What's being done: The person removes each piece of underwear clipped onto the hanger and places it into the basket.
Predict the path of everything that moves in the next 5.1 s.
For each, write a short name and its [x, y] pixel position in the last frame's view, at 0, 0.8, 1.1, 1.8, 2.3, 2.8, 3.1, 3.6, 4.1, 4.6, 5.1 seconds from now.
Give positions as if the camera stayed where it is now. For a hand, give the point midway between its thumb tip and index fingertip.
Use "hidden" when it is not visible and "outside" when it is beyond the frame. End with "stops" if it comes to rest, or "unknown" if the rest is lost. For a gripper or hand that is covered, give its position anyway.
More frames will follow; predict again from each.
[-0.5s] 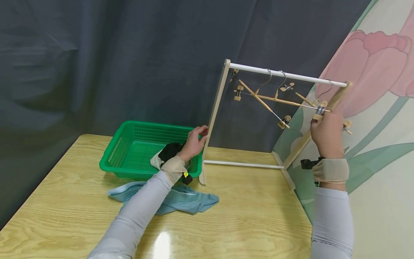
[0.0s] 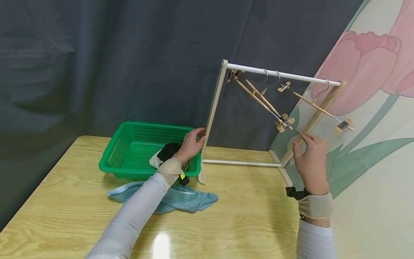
light blue underwear: [172, 199] [172, 199] [172, 199] [144, 195] [147, 204] [142, 209] [147, 210] [152, 207] [159, 169] [152, 134] [157, 148]
left hand: [210, 133] [166, 167] [131, 156] [114, 148] stops
right hand: [302, 138] [210, 186] [182, 192] [167, 192] [173, 190] [164, 197] [167, 203] [166, 198] [169, 164] [168, 123] [167, 140]

